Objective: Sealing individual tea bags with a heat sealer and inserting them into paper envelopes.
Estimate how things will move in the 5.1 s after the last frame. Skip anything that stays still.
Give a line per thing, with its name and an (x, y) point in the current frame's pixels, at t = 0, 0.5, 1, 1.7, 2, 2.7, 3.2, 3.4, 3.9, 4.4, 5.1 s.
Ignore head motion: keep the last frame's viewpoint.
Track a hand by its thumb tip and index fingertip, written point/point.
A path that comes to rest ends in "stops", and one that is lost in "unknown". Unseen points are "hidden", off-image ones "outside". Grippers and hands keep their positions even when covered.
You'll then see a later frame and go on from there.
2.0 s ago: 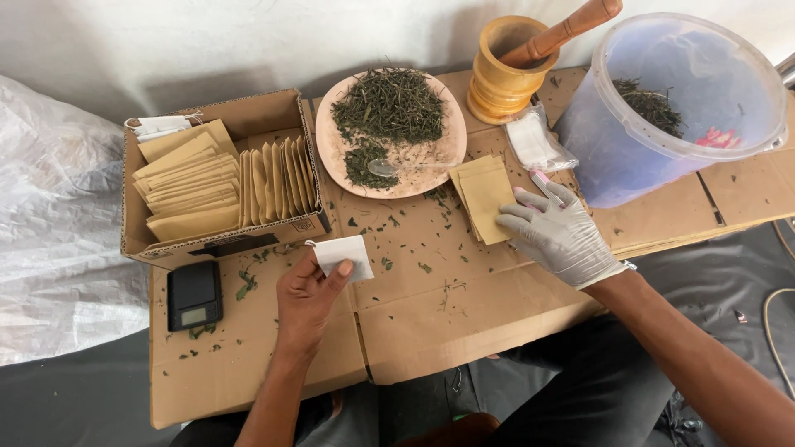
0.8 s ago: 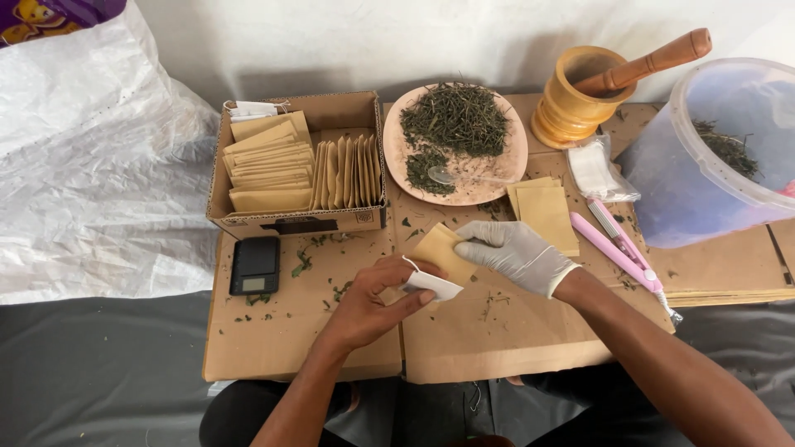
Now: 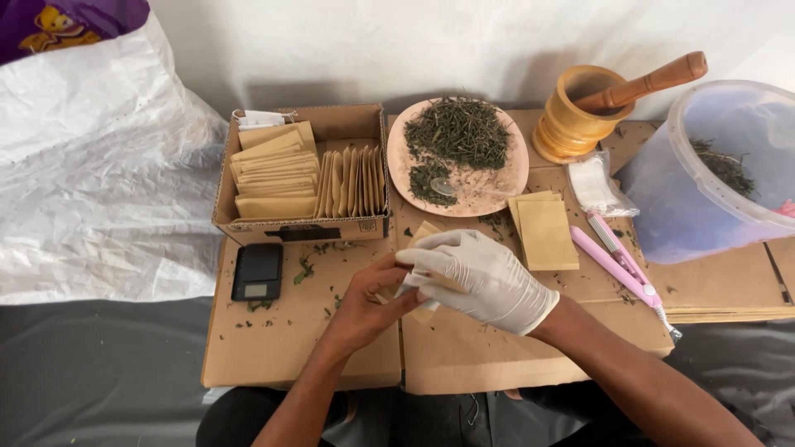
white tea bag: (420, 287) (416, 281) (435, 267) (463, 253) (473, 272) (488, 297) (486, 301) (490, 301) (498, 301) hidden hidden
brown paper envelope: (427, 267) (421, 259) (397, 246) (426, 274) (437, 263) (462, 280) (457, 288) (453, 290) (460, 287) (454, 291) (452, 297)
left hand: (428, 294)/(429, 288) (425, 289)/(427, 277) (407, 281)/(406, 267) (409, 287)/(416, 304) (417, 272)/(427, 272) (462, 254)/(453, 268) (459, 262)/(445, 277) (460, 260)/(444, 272) (458, 310)/(481, 240) (481, 322)/(481, 244) (461, 320)/(481, 252)
right hand: (418, 285)/(401, 249) (432, 272)/(423, 237) (457, 252)/(438, 258) (450, 274)/(446, 253) (458, 270)/(464, 266) (451, 283)/(479, 287) (459, 279)/(481, 307) (460, 289)/(472, 288) (483, 287)/(497, 293) (471, 300)/(467, 288) (459, 302)/(473, 301)

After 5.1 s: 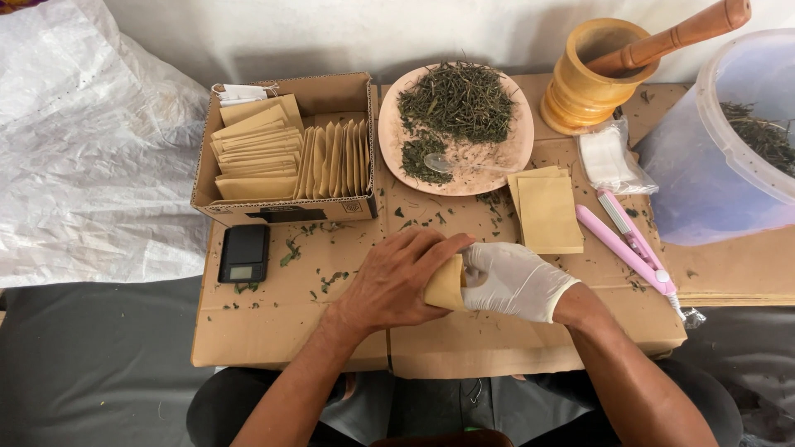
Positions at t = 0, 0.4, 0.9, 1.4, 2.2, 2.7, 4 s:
white tea bag: hidden hidden (499, 246) (472, 244) (446, 236) (440, 235) hidden
brown paper envelope: (443, 282) (440, 274) (435, 263) (440, 269) (433, 252) (430, 250) (456, 218)
left hand: (453, 306)/(472, 235) (454, 300)/(463, 230) (465, 291)/(439, 230) (474, 303)/(439, 231) (461, 273)/(426, 214) (459, 259)/(429, 215) (447, 262)/(430, 197)
right hand: (451, 286)/(468, 285) (449, 281)/(466, 270) (515, 249)/(506, 229) (486, 242)/(477, 231) (444, 247)/(448, 195) (448, 247)/(447, 238) (480, 245)/(472, 224)

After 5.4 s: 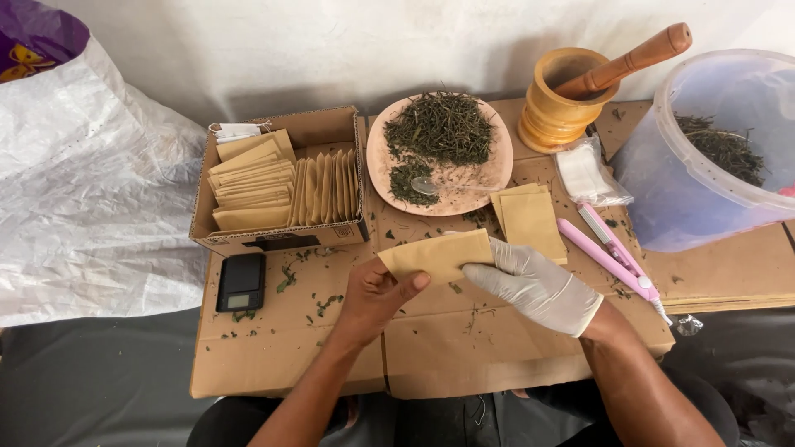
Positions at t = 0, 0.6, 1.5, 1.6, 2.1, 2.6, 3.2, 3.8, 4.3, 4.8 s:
brown paper envelope: (437, 257) (423, 235) (431, 287) (428, 286) (426, 299) (425, 298) (415, 312) (419, 306) stops
left hand: (420, 284)/(417, 256) (414, 263)/(409, 243) (420, 275)/(418, 275) (410, 271)/(412, 281) (411, 267)/(411, 256) (402, 262)/(408, 258) (404, 271)/(410, 263) (410, 281)/(407, 248) (409, 275)/(411, 255) (413, 287)/(417, 271)
right hand: (475, 277)/(458, 259) (459, 253)/(474, 204) (446, 274)/(462, 272) (442, 273)/(456, 278) (427, 290)/(431, 286) (427, 287)/(431, 282) (427, 275)/(428, 277) (433, 272)/(438, 278) (429, 277)/(431, 271) (436, 275)/(443, 271)

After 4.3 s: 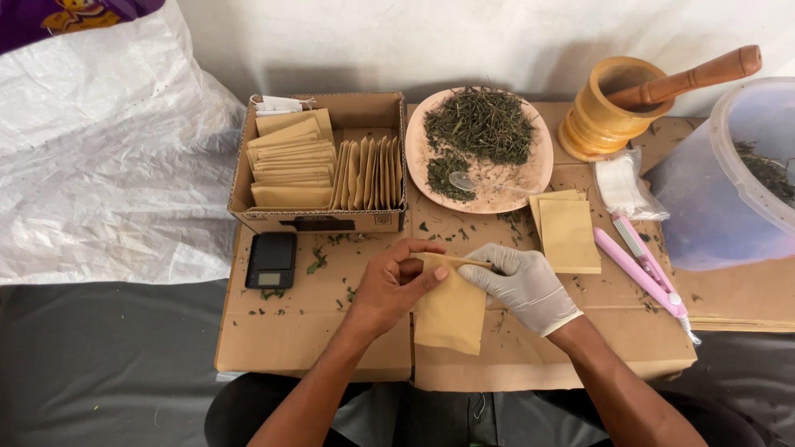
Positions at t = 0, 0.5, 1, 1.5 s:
brown paper envelope: (450, 304) (451, 299) (460, 287) (460, 285)
left hand: (446, 270)/(447, 250) (449, 283)/(450, 267) (455, 297)/(458, 276) (454, 292)/(456, 276)
right hand: (463, 274)/(465, 268) (470, 273)/(476, 270) (639, 268)/(666, 239) (633, 286)/(657, 256)

